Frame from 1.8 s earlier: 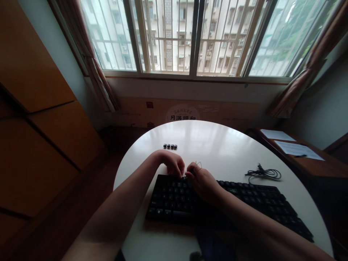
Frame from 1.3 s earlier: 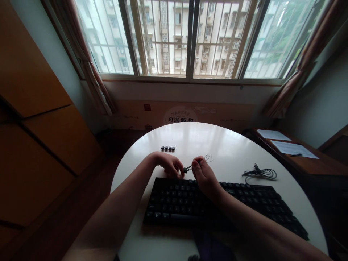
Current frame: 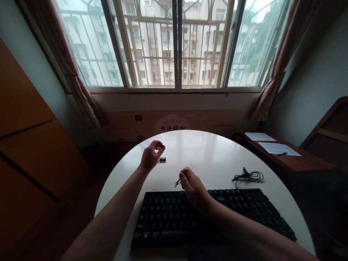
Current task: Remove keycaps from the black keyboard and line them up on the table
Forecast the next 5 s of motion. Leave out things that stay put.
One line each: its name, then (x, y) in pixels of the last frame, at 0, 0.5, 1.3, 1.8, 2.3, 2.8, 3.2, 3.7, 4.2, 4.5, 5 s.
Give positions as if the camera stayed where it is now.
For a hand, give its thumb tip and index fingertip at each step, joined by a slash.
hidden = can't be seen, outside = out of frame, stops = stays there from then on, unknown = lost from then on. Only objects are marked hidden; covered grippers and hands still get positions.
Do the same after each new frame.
wire keycap puller: (185, 176) (184, 177) (185, 177) (185, 177) (184, 177) (184, 177) (185, 177) (184, 177) (189, 177) (191, 179) (190, 181)
black keycap: (163, 147) (169, 158) (168, 158) stops
left hand: (165, 147)/(162, 145) (168, 159)/(170, 158) (167, 161)/(169, 159) (166, 161)/(168, 158) (166, 161)/(168, 158) (167, 161)/(168, 158) (167, 161)/(168, 159) (142, 138)/(146, 144) (182, 181)/(173, 185) (183, 185)/(171, 186) (178, 193)/(173, 188)
right hand: (181, 174)/(181, 179) (179, 175)/(179, 179) (181, 175)/(180, 180) (181, 174)/(179, 179) (180, 174)/(180, 179) (180, 174)/(180, 179) (180, 174)/(180, 180) (181, 174)/(181, 180) (182, 177)/(185, 180) (184, 177)/(188, 182) (183, 179)/(187, 185)

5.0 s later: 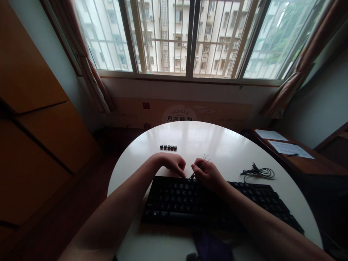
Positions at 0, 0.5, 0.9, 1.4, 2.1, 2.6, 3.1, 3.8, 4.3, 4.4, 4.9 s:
black keycap: (191, 180) (190, 180) (190, 173) (188, 167) (184, 149) (181, 138) (172, 133) (181, 145) (180, 148) (180, 148) (178, 146)
left hand: (185, 178)/(180, 173) (185, 179)/(180, 174) (184, 180)/(179, 174) (190, 172)/(187, 171) (187, 165)/(188, 165) (182, 138)/(183, 139) (175, 136)/(172, 131) (181, 150)/(182, 147) (181, 152)/(181, 148) (180, 151)/(180, 149) (178, 149)/(179, 148)
right hand: (192, 166)/(195, 172) (188, 174)/(192, 179) (197, 162)/(199, 169) (192, 164)/(191, 168) (194, 163)/(193, 166) (192, 165)/(192, 168) (193, 165)/(192, 169) (190, 167)/(192, 172) stops

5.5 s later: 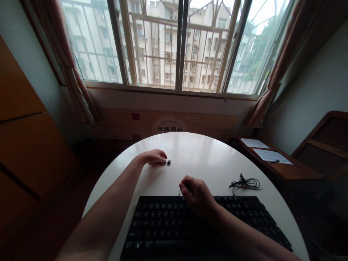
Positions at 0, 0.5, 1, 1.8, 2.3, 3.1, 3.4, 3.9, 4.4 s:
left hand: (165, 163)/(166, 160) (163, 164)/(165, 162) (166, 164)/(167, 159) (168, 164)/(168, 161) (168, 148)/(167, 156) (170, 149)/(168, 157) (170, 147)/(167, 156) (172, 147)/(168, 152) (180, 175)/(173, 182)

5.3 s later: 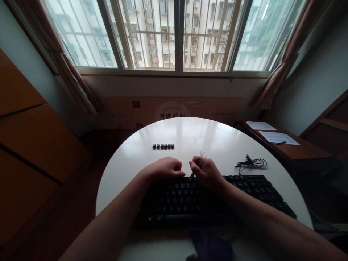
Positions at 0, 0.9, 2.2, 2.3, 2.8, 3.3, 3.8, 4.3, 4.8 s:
wire keycap puller: (197, 165) (198, 169) (200, 163) (199, 163) (204, 165) (199, 168) hidden hidden hidden
black keycap: (191, 179) (191, 179) (185, 162) (184, 163) (184, 161) (186, 163) (182, 149) (175, 147) (175, 147)
left hand: (185, 175)/(177, 177) (186, 174)/(178, 176) (186, 159)/(181, 167) (185, 159)/(181, 166) (186, 157)/(180, 166) (189, 158)/(185, 167) (178, 171)/(170, 175) stops
right hand: (191, 163)/(195, 171) (192, 164)/(198, 173) (194, 158)/(192, 163) (194, 158)/(192, 163) (199, 156)/(193, 160) (186, 167)/(184, 161) (183, 152)/(182, 151) (176, 149)/(176, 147) (176, 150)/(175, 147)

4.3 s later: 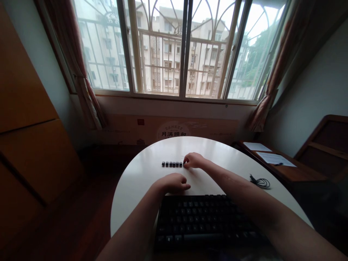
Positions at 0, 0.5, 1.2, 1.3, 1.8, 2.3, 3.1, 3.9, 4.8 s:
wire keycap puller: hidden hidden (213, 158) (222, 164) (217, 177) (219, 181) (216, 187) (222, 179) (220, 183)
black keycap: hidden hidden hidden hidden hidden (213, 194) (213, 196) (209, 185) (202, 180)
left hand: (191, 188)/(182, 191) (191, 188)/(181, 191) (191, 189)/(182, 192) (191, 188)/(182, 191) (193, 188)/(183, 191) (193, 188)/(183, 190) (193, 188)/(184, 191) (198, 184)/(188, 190) (201, 182)/(201, 187)
right hand: (186, 166)/(184, 164) (185, 167)/(184, 164) (214, 143)/(205, 157) (221, 148)/(211, 165) (211, 180)/(208, 179) (212, 183)/(216, 187) (209, 191)/(217, 195) (215, 175)/(219, 183) (218, 181)/(210, 184)

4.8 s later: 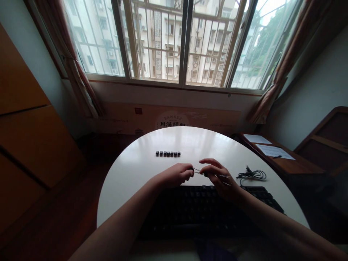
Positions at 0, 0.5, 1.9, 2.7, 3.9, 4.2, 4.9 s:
wire keycap puller: (211, 175) hidden hidden hidden (216, 173) (220, 175) (219, 177)
black keycap: (193, 171) (198, 175) (184, 155) stops
left hand: (192, 173)/(192, 178) (200, 180)/(197, 185) (184, 185)/(181, 186) (183, 185)/(181, 186) (187, 182)/(181, 184) stops
right hand: (210, 173)/(201, 175) (205, 177)/(197, 177) (186, 157)/(184, 156) (182, 157)/(182, 154) (210, 177)/(207, 174) (214, 177)/(212, 178) (216, 178)/(213, 180)

